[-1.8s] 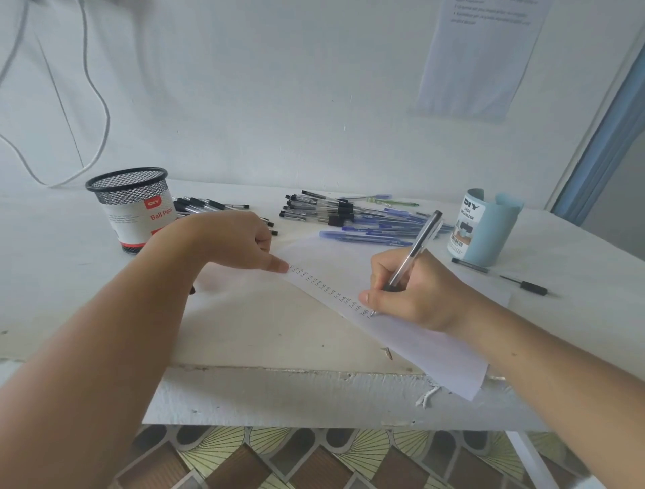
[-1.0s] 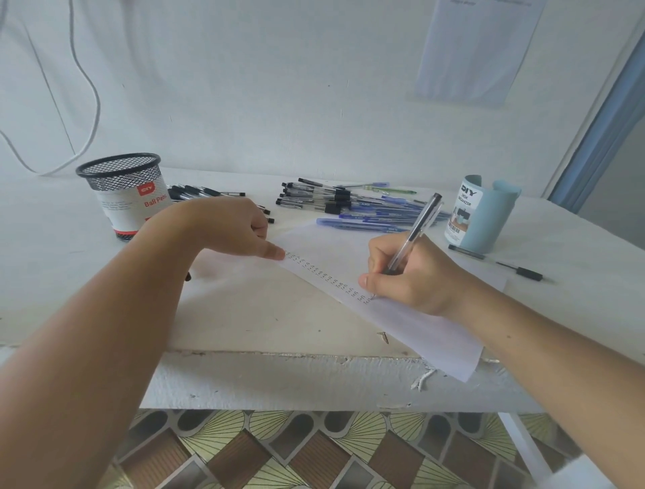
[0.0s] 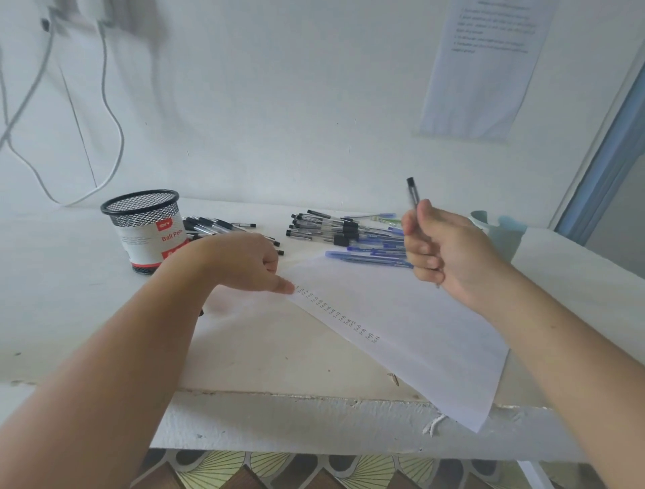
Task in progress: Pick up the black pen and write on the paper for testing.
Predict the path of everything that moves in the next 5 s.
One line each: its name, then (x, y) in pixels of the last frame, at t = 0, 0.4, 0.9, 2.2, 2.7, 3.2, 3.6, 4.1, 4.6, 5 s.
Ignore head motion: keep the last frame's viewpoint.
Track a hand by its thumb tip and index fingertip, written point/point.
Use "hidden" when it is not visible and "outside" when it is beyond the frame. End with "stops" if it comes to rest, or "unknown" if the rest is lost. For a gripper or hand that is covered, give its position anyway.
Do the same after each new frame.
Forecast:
black pen with clear barrel: (423, 230) (359, 211) (330, 217) hidden hidden hidden hidden hidden hidden hidden
black pen with clear barrel: hidden (252, 230) (252, 230) (363, 200) (408, 251) (423, 288) (429, 293) stops
left hand: (294, 287)/(261, 279) (294, 285)/(262, 278) (295, 286)/(264, 281) (289, 283)/(259, 278) (296, 281)/(266, 276) (306, 281)/(269, 278) stops
right hand: (418, 203)/(407, 231) (367, 210)/(357, 207) (343, 217)/(330, 218) (361, 162)/(362, 171) (375, 192)/(377, 216) (365, 323)/(380, 314) (374, 325)/(406, 324) (372, 326)/(409, 326) (373, 323)/(408, 323) (378, 321)/(412, 321)

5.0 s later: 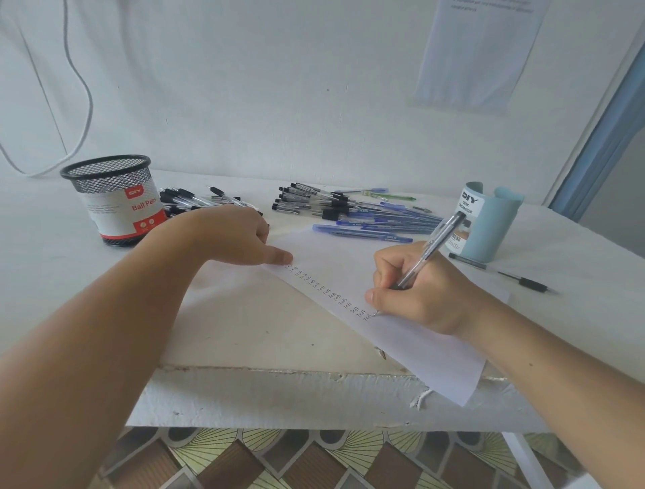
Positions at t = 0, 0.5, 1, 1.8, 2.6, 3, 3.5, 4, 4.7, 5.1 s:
black pen with clear barrel: (420, 263) (431, 233) (397, 206) (320, 191) hidden hidden hidden hidden hidden hidden
black pen with clear barrel: (237, 201) (237, 201) (237, 201) (237, 201) (237, 201) (279, 193) (376, 195) (399, 249) (431, 273) (432, 274)
right hand: (365, 294)/(401, 292) (415, 238)/(410, 207) (392, 179)/(375, 199) (338, 189)/(322, 191) (261, 204)/(270, 210) (274, 193)/(273, 198) (365, 138)/(373, 162) (398, 175)/(370, 256) (368, 302)/(402, 305) (370, 301)/(406, 304)

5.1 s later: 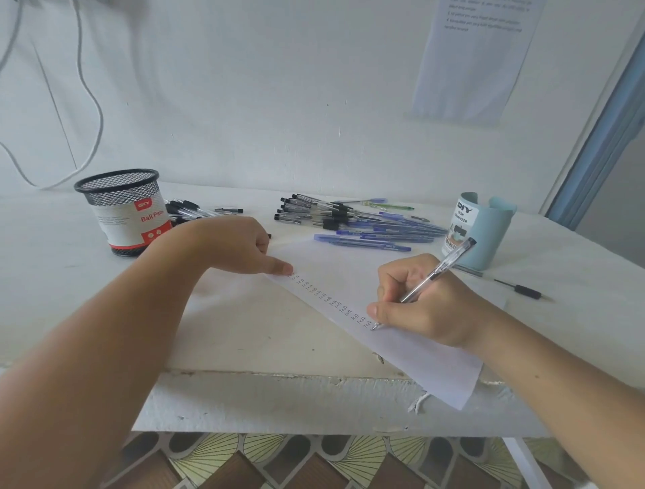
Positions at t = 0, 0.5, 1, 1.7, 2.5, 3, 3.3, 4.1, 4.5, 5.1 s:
black pen with clear barrel: (427, 281) (428, 280) (431, 278) (430, 214) (342, 196) (323, 202) (323, 202) hidden hidden hidden
black pen with clear barrel: hidden hidden hidden hidden hidden hidden hidden (285, 233) (324, 187) (359, 231)
right hand: (368, 308)/(403, 311) (369, 306)/(405, 306) (373, 304)/(409, 305) (423, 184)/(407, 201) (354, 195)/(341, 196) (337, 202)/(326, 200) (337, 202)/(326, 200) (278, 230)/(278, 233) (325, 149)/(327, 149) (342, 175)/(346, 190)

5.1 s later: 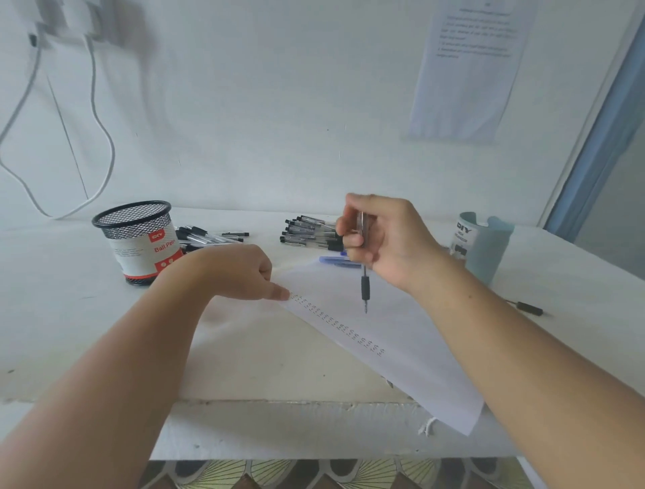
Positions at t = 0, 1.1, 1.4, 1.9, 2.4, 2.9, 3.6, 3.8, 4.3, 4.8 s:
black pen with clear barrel: (364, 257) (423, 296) (423, 298) (425, 296) (427, 296) (442, 284) (380, 217) (361, 211) (329, 226) hidden
right hand: (345, 204)/(350, 219) (375, 338)/(407, 337) (376, 338)/(407, 337) (376, 337)/(406, 338) (378, 336)/(406, 336) (396, 317)/(421, 324) (372, 203)/(363, 214) (351, 199)/(350, 211) (340, 231)/(325, 222) (306, 222)/(301, 222)

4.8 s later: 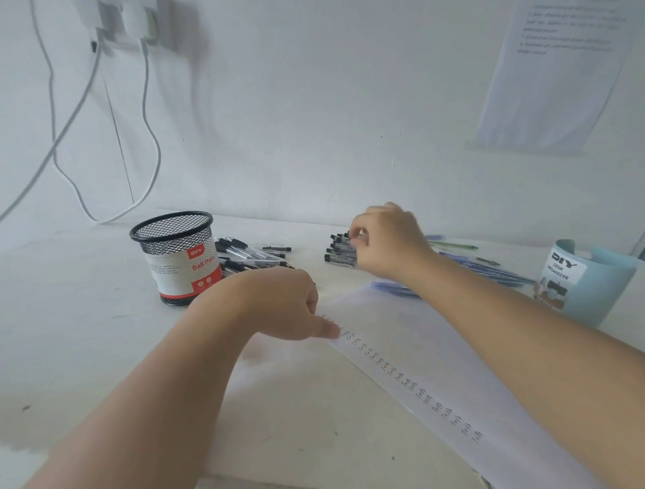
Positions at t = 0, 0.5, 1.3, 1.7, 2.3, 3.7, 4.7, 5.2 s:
black pen with clear barrel: hidden (318, 276) (513, 312) (520, 360) (556, 370) (572, 386) (477, 259) (345, 253)
left hand: (340, 325)/(300, 322) (339, 325)/(302, 323) (344, 325)/(297, 321) (358, 323)/(298, 315) (355, 330)/(297, 319) (356, 330)/(295, 317) (349, 332)/(297, 318) (350, 333)/(297, 323)
right hand: (358, 241)/(352, 240) (315, 277)/(315, 276) (489, 222)/(474, 251) (503, 257)/(468, 348) (473, 410)/(524, 417) (476, 409)/(532, 424) (462, 222)/(461, 250) (361, 256)/(344, 258)

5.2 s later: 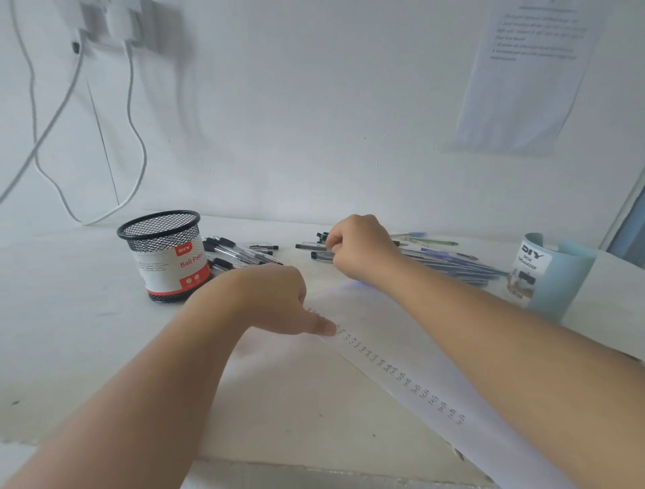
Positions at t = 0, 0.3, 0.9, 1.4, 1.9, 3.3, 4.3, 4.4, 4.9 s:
black pen with clear barrel: (331, 249) (330, 262) stops
black pen with clear barrel: hidden hidden (288, 261) (400, 216) (522, 349) (550, 372) (558, 365) (554, 365) (522, 274)
left hand: (335, 325)/(285, 317) (336, 325)/(286, 317) (331, 324)/(290, 318) (330, 324)/(284, 317) (346, 325)/(289, 315) (353, 335)/(322, 316) (351, 337)/(321, 320) (351, 337)/(321, 320) (348, 335)/(317, 312)
right hand: (346, 252)/(330, 254) (346, 264)/(329, 266) (281, 261)/(278, 262) (412, 171)/(406, 182) (466, 268)/(480, 287) (468, 402)/(521, 407) (480, 396)/(529, 401) (479, 394)/(527, 396) (485, 282)/(493, 246)

